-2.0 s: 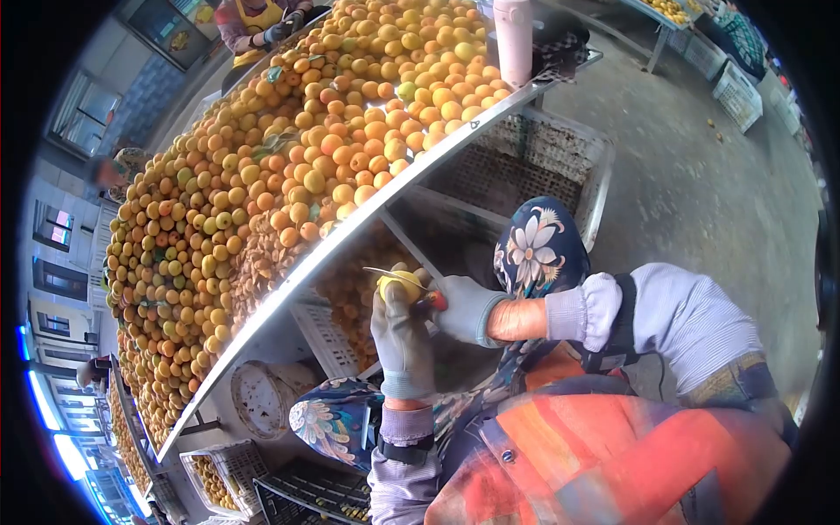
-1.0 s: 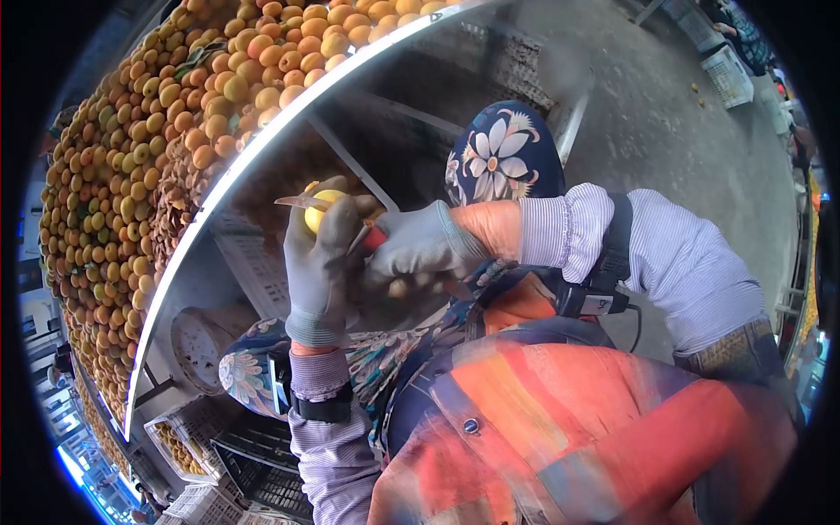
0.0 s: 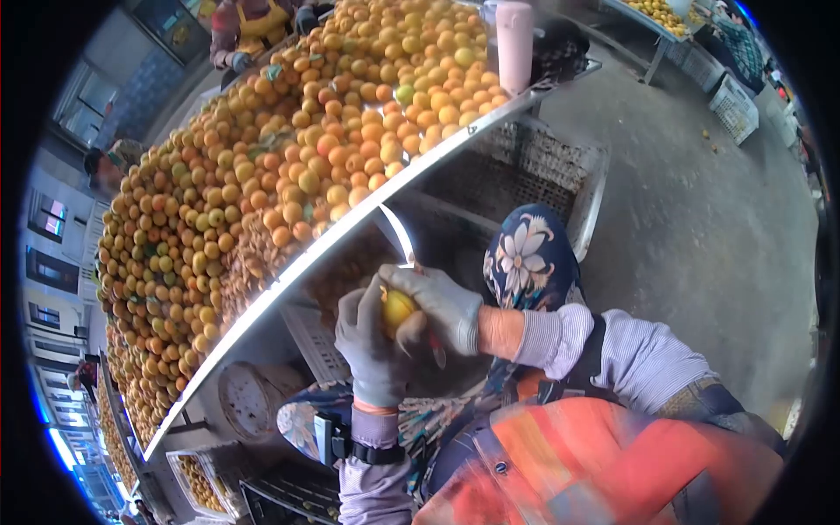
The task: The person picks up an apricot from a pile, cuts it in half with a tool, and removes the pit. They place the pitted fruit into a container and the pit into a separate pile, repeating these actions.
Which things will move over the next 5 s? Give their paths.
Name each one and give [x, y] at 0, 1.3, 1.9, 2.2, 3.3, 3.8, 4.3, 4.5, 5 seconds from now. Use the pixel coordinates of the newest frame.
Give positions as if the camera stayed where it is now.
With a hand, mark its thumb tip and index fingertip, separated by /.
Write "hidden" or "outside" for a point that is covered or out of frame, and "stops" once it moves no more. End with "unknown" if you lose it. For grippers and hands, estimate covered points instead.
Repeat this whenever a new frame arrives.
red-handled paring knife: [408, 257] [339, 285] [350, 257] [355, 254] [386, 275] [391, 278] [400, 264] [403, 266] [409, 276]
yellow-green apricot: [398, 308] [333, 299] [344, 298] [349, 302] [379, 309] [390, 320] [388, 307] [398, 305] [412, 314]
left hand: [428, 312]/[379, 280] [302, 302]/[329, 290] [320, 306]/[297, 295] [364, 309]/[333, 292] [400, 319]/[378, 313] [406, 328]/[390, 326] [406, 320]/[389, 311] [413, 322]/[398, 310] [418, 324]/[413, 319]
right hand: [386, 266]/[381, 284] [317, 308]/[325, 304] [334, 272]/[330, 289] [337, 273]/[337, 284] [374, 295]/[380, 299] [385, 306]/[387, 310] [383, 289]/[389, 294] [390, 292]/[397, 297] [397, 296]/[402, 301]

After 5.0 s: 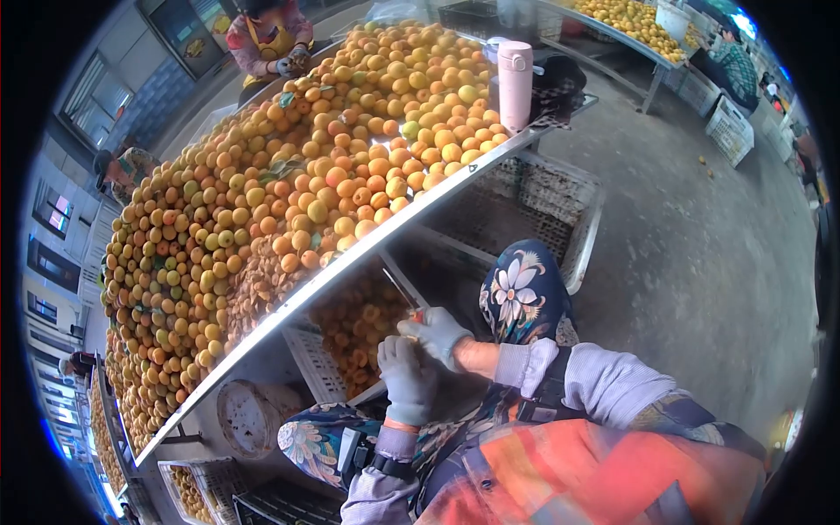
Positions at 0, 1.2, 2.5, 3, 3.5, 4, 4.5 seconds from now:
red-handled paring knife: [411, 306] [367, 274] [436, 175] [387, 227] [344, 314] [364, 336] [382, 342]
orange apricot: hidden hidden hidden [309, 245] [313, 322] [333, 343] [350, 352]
left hand: [418, 351]/[413, 346] [281, 333]/[284, 335] [334, 203]/[321, 188] [298, 259]/[305, 238] [295, 336]/[304, 304] [332, 364]/[318, 318] [352, 370]/[338, 322]
right hand: [398, 324]/[403, 329] [353, 286]/[354, 288] [415, 181]/[402, 198] [379, 246]/[383, 256] [339, 337]/[352, 344] [361, 365]/[373, 369] [386, 374]/[390, 374]

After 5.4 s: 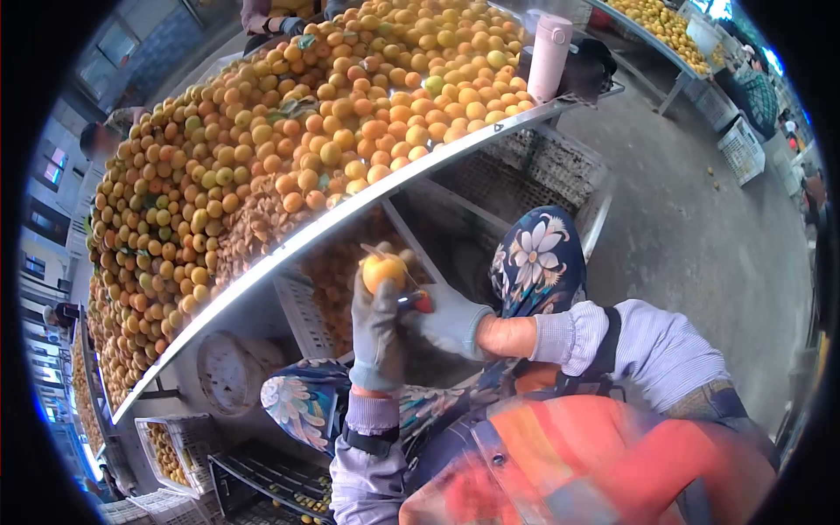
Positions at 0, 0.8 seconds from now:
red-handled paring knife: [408, 285] [419, 267]
orange apricot: [383, 273] [398, 260]
left hand: [386, 277]/[382, 248] [409, 262]/[401, 236]
right hand: [406, 309]/[397, 306] [417, 298]/[417, 297]

